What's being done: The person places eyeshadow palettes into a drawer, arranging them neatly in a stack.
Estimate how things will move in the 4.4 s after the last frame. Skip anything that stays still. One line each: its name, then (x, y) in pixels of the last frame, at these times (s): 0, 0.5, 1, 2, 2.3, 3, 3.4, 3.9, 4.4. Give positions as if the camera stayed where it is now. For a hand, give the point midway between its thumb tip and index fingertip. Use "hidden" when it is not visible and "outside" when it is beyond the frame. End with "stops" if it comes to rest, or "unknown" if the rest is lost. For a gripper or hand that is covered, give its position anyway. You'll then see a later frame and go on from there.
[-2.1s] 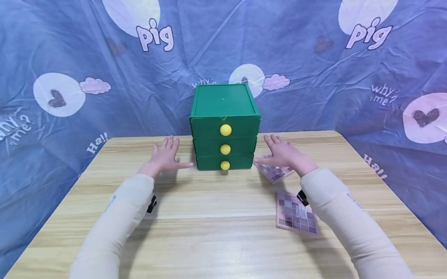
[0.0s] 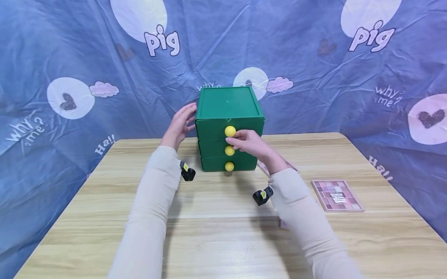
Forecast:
green drawer with yellow knob: (230, 129) (230, 128) (230, 128) (231, 137) (232, 140) (234, 147) (234, 150) (233, 152) (233, 155)
right hand: (232, 139) (232, 132) (232, 133) (235, 146) (236, 152) (238, 164) (239, 171) (239, 178) (238, 182)

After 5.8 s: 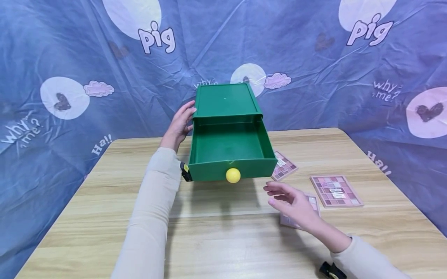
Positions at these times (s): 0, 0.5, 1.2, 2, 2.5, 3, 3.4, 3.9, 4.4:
pink eyeshadow palette: (298, 214) (298, 214) (298, 210) (296, 208) (302, 193) (305, 168) (306, 145) (300, 130) (277, 126)
right hand: (273, 193) (297, 201) (309, 211) (306, 210) (313, 194) (317, 168) (319, 146) (312, 128) (287, 124)

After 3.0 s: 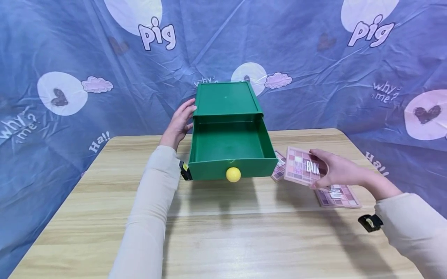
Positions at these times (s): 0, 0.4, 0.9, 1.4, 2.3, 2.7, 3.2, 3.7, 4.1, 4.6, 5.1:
pink eyeshadow palette: (306, 168) (308, 146) (302, 130) (279, 126) (232, 135) (222, 141) (216, 147) (213, 151) stops
right hand: (318, 168) (320, 146) (313, 128) (289, 124) (240, 132) (228, 138) (220, 146) (219, 150) (219, 149) (216, 141) (238, 110)

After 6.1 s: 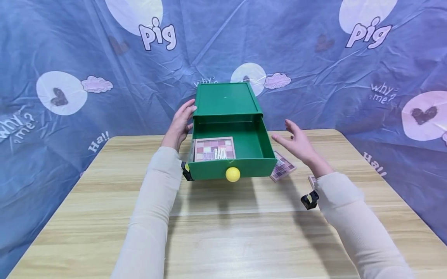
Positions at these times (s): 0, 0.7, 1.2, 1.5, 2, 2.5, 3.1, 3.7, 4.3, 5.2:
pink eyeshadow palette: (281, 166) (281, 166) (280, 164) (280, 164) (280, 164) (280, 164) (280, 166) (285, 154) (290, 140) (295, 116)
right hand: (286, 127) (288, 153) (285, 169) (284, 172) (285, 171) (285, 171) (285, 173) (296, 161) (303, 148) (311, 124)

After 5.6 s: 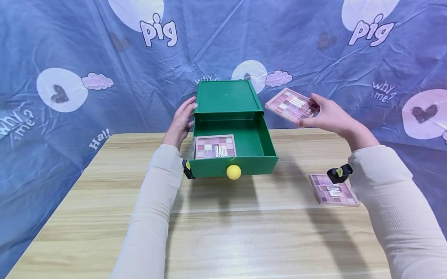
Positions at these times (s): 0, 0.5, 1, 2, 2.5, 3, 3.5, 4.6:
pink eyeshadow palette: (292, 106) (272, 105) (249, 112) (224, 136) (221, 143) (217, 146) stops
right hand: (307, 112) (287, 108) (265, 113) (240, 133) (235, 140) (232, 144) (230, 145) unknown

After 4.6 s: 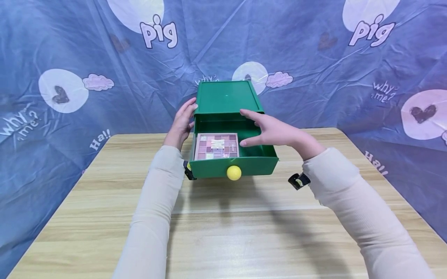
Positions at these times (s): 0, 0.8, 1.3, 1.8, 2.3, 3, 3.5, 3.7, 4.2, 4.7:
pink eyeshadow palette: (329, 191) (329, 191) (329, 191) (329, 191) (329, 191) (328, 189) (328, 190) (328, 189) (326, 188) (323, 176)

